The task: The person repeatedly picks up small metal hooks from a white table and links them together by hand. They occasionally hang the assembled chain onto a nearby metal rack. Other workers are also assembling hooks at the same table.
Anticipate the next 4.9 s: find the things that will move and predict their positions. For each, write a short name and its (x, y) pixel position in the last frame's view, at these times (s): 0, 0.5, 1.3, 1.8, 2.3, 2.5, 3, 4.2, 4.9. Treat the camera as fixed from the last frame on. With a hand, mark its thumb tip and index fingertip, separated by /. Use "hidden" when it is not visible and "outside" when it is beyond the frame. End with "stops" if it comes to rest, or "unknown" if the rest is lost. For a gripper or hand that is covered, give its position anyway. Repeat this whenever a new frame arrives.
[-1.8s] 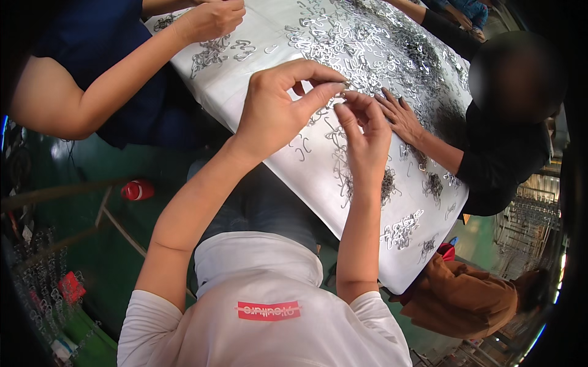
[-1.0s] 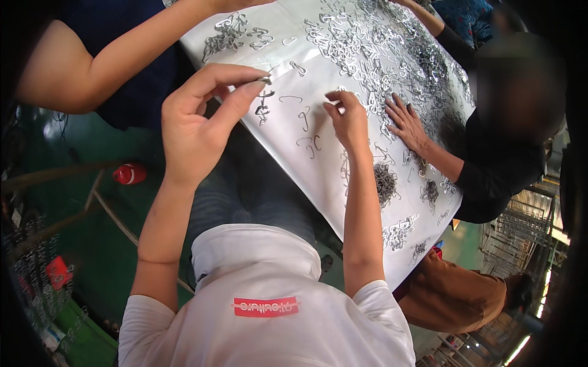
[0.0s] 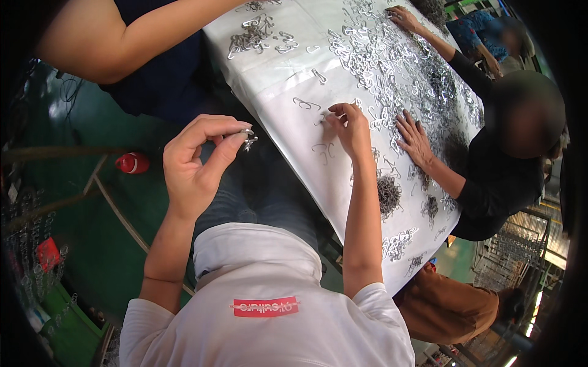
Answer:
chain of linked metal hooks: (249, 139) (262, 156) (261, 173) (267, 171) (277, 179) (278, 182) (278, 186) (276, 181) (276, 187)
thin wire hook: hidden hidden hidden (318, 131) (336, 132) (333, 144) (344, 155) (345, 157) (335, 158)
left hand: (238, 138)/(242, 127) (246, 154)/(248, 144) (250, 171)/(252, 163) (260, 173)/(264, 163) (270, 181)/(274, 173) (272, 185)/(276, 177) (271, 187)/(275, 181) (270, 183)/(274, 177) (268, 187)/(272, 182)
right hand: (329, 116)/(334, 109) (309, 135)/(332, 116) (336, 126)/(338, 124) (319, 126)/(326, 128) (338, 134)/(331, 137) (333, 150)/(328, 152) (345, 160)/(345, 158) (347, 159)/(347, 156) (340, 164)/(342, 154)

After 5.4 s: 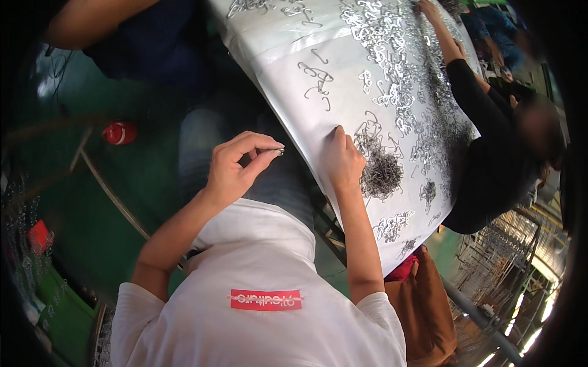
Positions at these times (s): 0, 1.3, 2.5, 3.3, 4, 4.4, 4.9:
chain of linked metal hooks: (280, 150) (297, 158) (300, 169) (290, 153) (301, 162) (310, 163) (324, 170)
thin wire hook: hidden hidden hidden (316, 78) (317, 161) (322, 164) hidden
left hand: (273, 153)/(278, 147) (287, 150)/(293, 135) (304, 150)/(310, 138) (283, 153)/(285, 146) (296, 164)/(298, 158) (304, 163)/(307, 159) (340, 100)/(347, 93)
right hand: (337, 138)/(340, 128) (306, 163)/(309, 160) (302, 172)/(307, 167) (318, 78)/(324, 82) (329, 153)/(323, 152) (330, 162)/(330, 160) (333, 177)/(335, 174)

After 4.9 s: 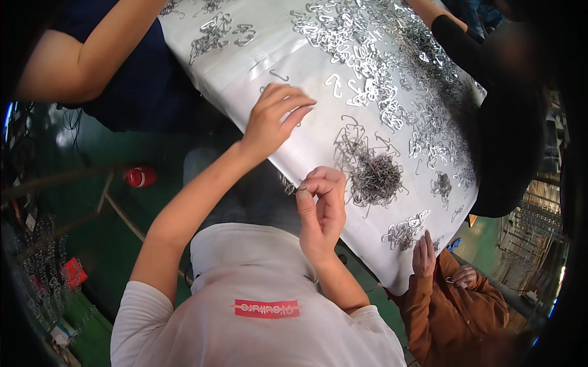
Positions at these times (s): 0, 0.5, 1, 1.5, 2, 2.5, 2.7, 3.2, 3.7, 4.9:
chain of linked metal hooks: (288, 186) (294, 189) (284, 199) (290, 193) (269, 187) (267, 185) (273, 189) (269, 194) (293, 190) (279, 188)
flat silver hook: (334, 85) (334, 85) (339, 97) (292, 188) hidden hidden hidden hidden hidden hidden
thin wire hook: hidden hidden hidden hidden (392, 129) (352, 125) (300, 179) (286, 190) hidden hidden
flat silver hook: hidden hidden hidden (336, 83) (336, 83) (336, 83) (336, 83) (336, 83) hidden (283, 182)
left hand: (306, 113)/(309, 104) (335, 96)/(337, 81) (338, 102)/(340, 91) (284, 186)/(288, 173) (260, 188)/(265, 182) (260, 187)/(264, 178) (266, 191)/(270, 181) (273, 193)/(271, 176) (355, 102)/(353, 97) (269, 189)/(274, 179)
right hand: (298, 192)/(301, 189) (297, 196)/(302, 193) (289, 203)/(293, 199) (288, 197)/(293, 194) (392, 129)/(395, 127) (357, 135)/(353, 133) (308, 177)/(306, 173) (288, 193)/(290, 189) (293, 199)/(297, 195) (301, 185)/(306, 176)

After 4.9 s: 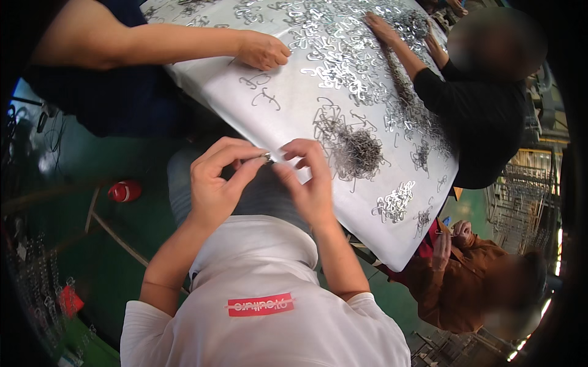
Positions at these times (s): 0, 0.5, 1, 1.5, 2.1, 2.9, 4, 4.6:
chain of linked metal hooks: (267, 160) (258, 158) (268, 161) (266, 163) (273, 165) (269, 175) (265, 169) (266, 167)
thin wire hook: hidden (357, 119) (296, 148) (272, 159) hidden hidden hidden hidden
flat silver hook: hidden hidden hidden hidden hidden (295, 101) (272, 149) hidden
left hand: (258, 162)/(261, 151) (251, 164)/(255, 153) (260, 167)/(263, 156) (257, 164)/(260, 152) (330, 79)/(331, 74) (288, 89)/(288, 82) (264, 152)/(264, 144) (259, 171)/(261, 162)
right hand: (287, 161)/(291, 152) (360, 117)/(361, 115) (303, 145)/(303, 142) (274, 160)/(280, 156) (272, 178)/(277, 172) (268, 188)/(271, 182) (269, 172)/(274, 168) (361, 117)/(364, 118)

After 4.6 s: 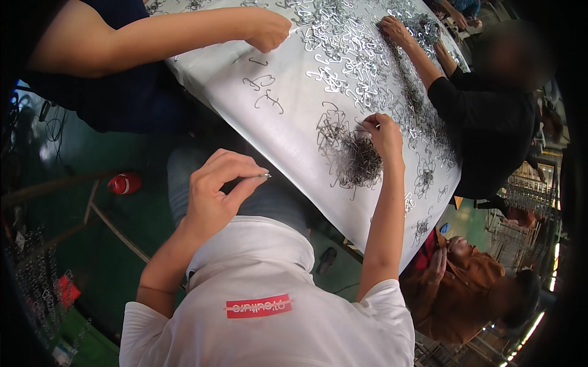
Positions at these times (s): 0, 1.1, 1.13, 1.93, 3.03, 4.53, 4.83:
chain of linked metal hooks: (266, 175) (265, 175) (266, 174) (274, 167) (266, 161) (267, 171) (264, 172)
thin wire hook: (362, 123) (291, 174) (290, 175) hidden hidden hidden hidden
left hand: (258, 179)/(261, 171) (271, 136)/(270, 128) (278, 125)/(278, 116) (298, 75)/(303, 69) (259, 167)/(261, 158) (335, 91)/(339, 87) (329, 79)/(333, 77)
right hand: (366, 123)/(368, 124) (284, 182)/(289, 176) (283, 182)/(288, 176) (272, 174)/(276, 170) (377, 130)/(379, 129) (272, 183)/(274, 177) (269, 184)/(272, 180)

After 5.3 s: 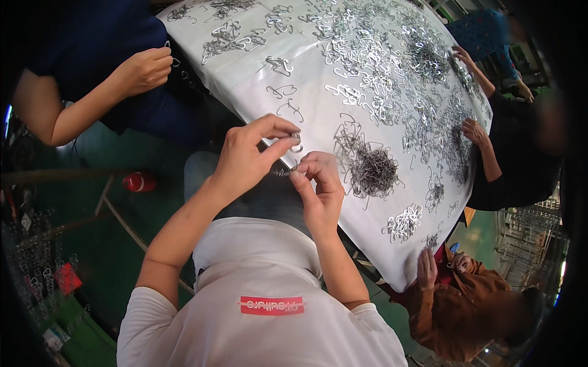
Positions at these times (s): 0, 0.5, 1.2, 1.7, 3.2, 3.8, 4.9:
chain of linked metal hooks: (284, 172) (283, 162) (279, 162) (289, 166) (282, 173) (299, 161) (289, 163)
thin wire hook: hidden hidden (345, 114) (302, 167) hidden hidden hidden
flat silver hook: hidden hidden hidden hidden (289, 103) (303, 158) hidden
left hand: (292, 140)/(293, 128) (276, 159)/(282, 149) (271, 164)/(277, 153) (283, 168)/(283, 158) (283, 104)/(285, 102) (292, 161)/(295, 151) (282, 167)/(283, 160)
right hand: (291, 173)/(295, 169) (341, 142)/(343, 136) (355, 120)/(355, 118) (306, 167)/(308, 164) (284, 178)/(289, 174) (292, 171)/(297, 166) (358, 135)/(360, 130)

